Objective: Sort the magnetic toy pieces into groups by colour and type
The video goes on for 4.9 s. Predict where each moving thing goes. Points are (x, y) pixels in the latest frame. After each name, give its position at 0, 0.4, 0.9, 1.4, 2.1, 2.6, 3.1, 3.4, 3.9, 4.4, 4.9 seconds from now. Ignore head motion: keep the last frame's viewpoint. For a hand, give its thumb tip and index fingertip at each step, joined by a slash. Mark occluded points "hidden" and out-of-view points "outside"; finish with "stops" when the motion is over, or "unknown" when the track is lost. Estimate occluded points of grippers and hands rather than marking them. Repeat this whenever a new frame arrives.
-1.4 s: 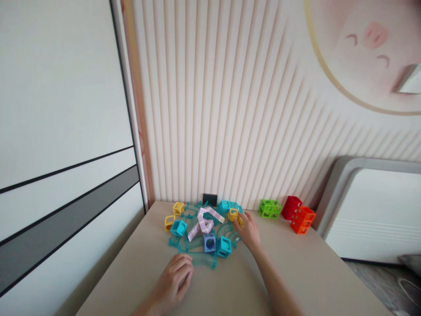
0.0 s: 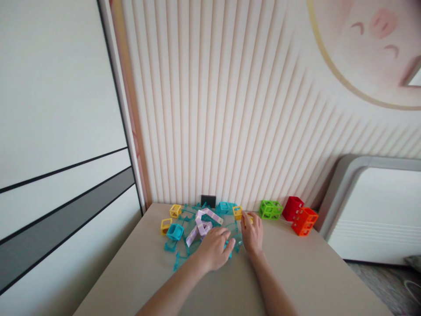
yellow magnetic cube: (248, 220) (251, 221) (225, 210) (217, 205) (224, 216) (221, 220) (222, 220) (223, 221) (226, 225) (230, 223) (228, 227)
yellow magnetic cube: (237, 212) (237, 212) (207, 203) (198, 200) (203, 213) (204, 215) (205, 220) (204, 222) (206, 222) stops
left hand: (233, 240)/(233, 237) (242, 235)/(237, 234) (214, 201)/(210, 195) (205, 200)/(201, 191) (211, 213)/(210, 200) (215, 226)/(209, 197) (216, 238)/(208, 198) (217, 239)/(209, 200) (204, 246)/(197, 202) (158, 234)/(174, 221) (169, 230)/(174, 224)
right hand: (243, 217)/(241, 212) (247, 217)/(245, 211) (221, 213)/(219, 203) (222, 207)/(219, 194) (228, 212)/(220, 206) (225, 210)/(220, 204) (213, 226)/(215, 206) (212, 227)/(215, 207) (215, 231)/(220, 206) (219, 224)/(221, 209) (217, 226)/(216, 217)

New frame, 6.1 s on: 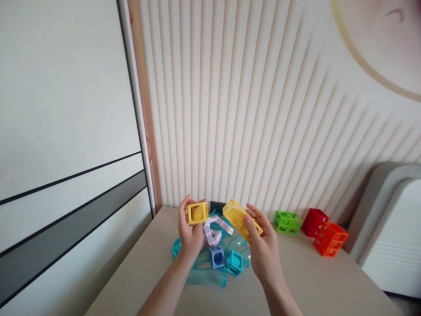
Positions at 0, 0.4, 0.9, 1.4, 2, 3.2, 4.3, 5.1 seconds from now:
yellow magnetic cube: (251, 227) (241, 229) (244, 227) (242, 228) (242, 230) (253, 232) (255, 217) (248, 223)
yellow magnetic cube: (234, 212) (228, 213) (229, 212) (227, 215) (226, 217) (236, 216) (245, 205) (233, 212)
yellow magnetic cube: (197, 212) (207, 218) (217, 226) (215, 231) (215, 232) (224, 233) (234, 211) (226, 222)
yellow magnetic cube: (184, 216) (184, 216) (184, 216) (184, 216) (184, 216) (186, 215) (208, 208) (237, 248)
left hand: (199, 210)/(191, 199) (209, 214)/(205, 209) (218, 219)/(220, 206) (220, 222)/(221, 215) (220, 220)/(225, 216) (188, 219)/(186, 212) (205, 211)/(207, 205) (231, 242)/(243, 231)
right hand: (246, 215)/(244, 207) (239, 215)/(234, 207) (238, 215)/(239, 203) (233, 220)/(233, 213) (234, 220)/(231, 214) (246, 219)/(241, 213) (252, 206)/(253, 202) (241, 212)/(242, 204)

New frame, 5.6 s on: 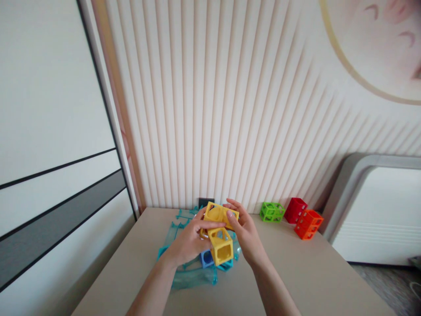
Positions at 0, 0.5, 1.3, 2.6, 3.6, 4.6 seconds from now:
yellow magnetic cube: (231, 218) (216, 199) (206, 189) (225, 204) (227, 205) (227, 210)
yellow magnetic cube: (214, 213) (199, 201) (191, 195) (206, 204) (210, 206) (210, 212)
yellow magnetic cube: (206, 231) (198, 221) (197, 211) (203, 226) (210, 226) (211, 235)
yellow magnetic cube: (222, 248) (215, 226) (222, 218) (225, 230) (228, 224) (229, 232)
left hand: (224, 242)/(226, 222) (212, 222)/(215, 210) (212, 218)/(203, 196) (213, 242)/(212, 209) (224, 231)/(201, 195) (218, 234)/(206, 201)
right hand: (229, 209)/(227, 201) (231, 215)/(226, 201) (231, 213)/(225, 203) (235, 232)/(227, 237) (230, 215)/(231, 200) (218, 223)/(222, 206)

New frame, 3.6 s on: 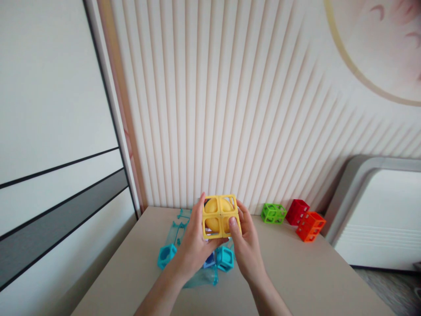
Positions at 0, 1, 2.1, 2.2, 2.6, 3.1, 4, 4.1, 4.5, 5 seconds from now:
yellow magnetic cube: (228, 205) (228, 211) (232, 216) (234, 216) (234, 218) (252, 250) (293, 228) (293, 227) (288, 223) (287, 223)
yellow magnetic cube: (211, 206) (211, 212) (213, 218) (215, 218) (214, 218) (240, 249) (280, 224) (279, 223) (277, 221) (276, 221)
yellow magnetic cube: (211, 226) (212, 236) (214, 242) (215, 243) (215, 244) (238, 270) (281, 233) (280, 232) (278, 228) (277, 228)
yellow magnetic cube: (230, 225) (230, 232) (233, 240) (235, 241) (235, 242) (250, 270) (294, 235) (292, 234) (289, 230) (288, 230)
left hand: (226, 232)/(203, 195) (219, 234)/(208, 201) (218, 237)/(211, 211) (218, 238)/(211, 211) (220, 238)/(210, 211) (227, 263)/(238, 251) (191, 270)/(204, 263) (185, 267)/(196, 261) (180, 265)/(188, 257) (180, 260)/(185, 251)
right hand: (232, 216)/(232, 200) (219, 224)/(223, 206) (226, 224)/(228, 200) (225, 225)/(225, 203) (224, 225)/(224, 204) (230, 274)/(257, 241) (277, 231)/(292, 221) (276, 230)/(291, 222) (274, 225)/(290, 220) (272, 229)/(293, 221)

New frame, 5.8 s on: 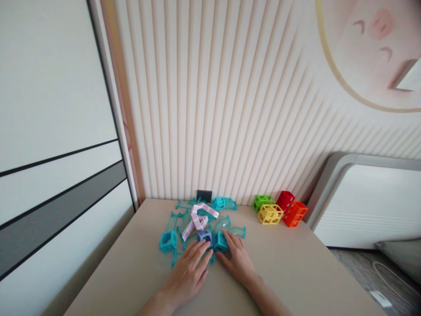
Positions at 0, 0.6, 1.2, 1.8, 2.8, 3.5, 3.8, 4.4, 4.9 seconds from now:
turquoise magnetic cube: (222, 241) (229, 236) (231, 240) (226, 252) (221, 216) (225, 195) (223, 197) (215, 204) (215, 205)
turquoise magnetic cube: (168, 241) (168, 241) (168, 250) (166, 254) (186, 216) (205, 206) (202, 204) (199, 207) (198, 208)
left hand: (202, 264)/(214, 251) (203, 267)/(214, 254) (164, 260)/(166, 237) (162, 264)/(165, 248) (189, 220)/(183, 204) (209, 206)/(208, 195) (205, 202)/(203, 195) (210, 214)/(203, 192) (210, 218)/(203, 202)
right hand: (220, 250)/(220, 229) (228, 241)/(231, 232) (229, 246)/(233, 233) (226, 260)/(225, 242) (221, 219)/(217, 214) (226, 198)/(225, 188) (222, 202)/(227, 191) (215, 212)/(216, 193) (213, 215)/(215, 194)

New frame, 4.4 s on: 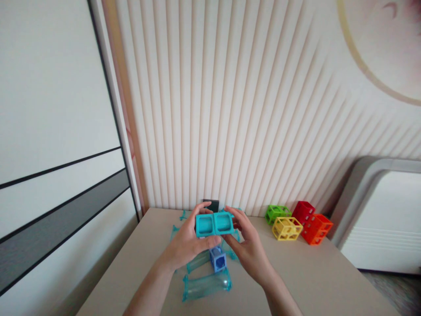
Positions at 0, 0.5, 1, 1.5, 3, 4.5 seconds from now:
turquoise magnetic cube: (224, 223) (224, 226) (199, 205) (201, 206) (205, 207) (229, 238)
turquoise magnetic cube: (205, 226) (204, 227) (179, 212) (180, 215) (184, 214) (206, 236)
turquoise magnetic cube: (228, 215) (228, 215) (228, 215) (227, 214) (236, 225) (252, 238)
left hand: (218, 236)/(210, 206) (218, 240)/(210, 219) (196, 213)/(183, 201) (197, 218)/(185, 203) (200, 219)/(188, 205) (220, 253)/(217, 224)
right hand: (224, 231)/(224, 208) (222, 236)/(224, 210) (238, 211)/(238, 208) (223, 217)/(226, 206) (227, 224)/(236, 222) (248, 228)/(241, 214)

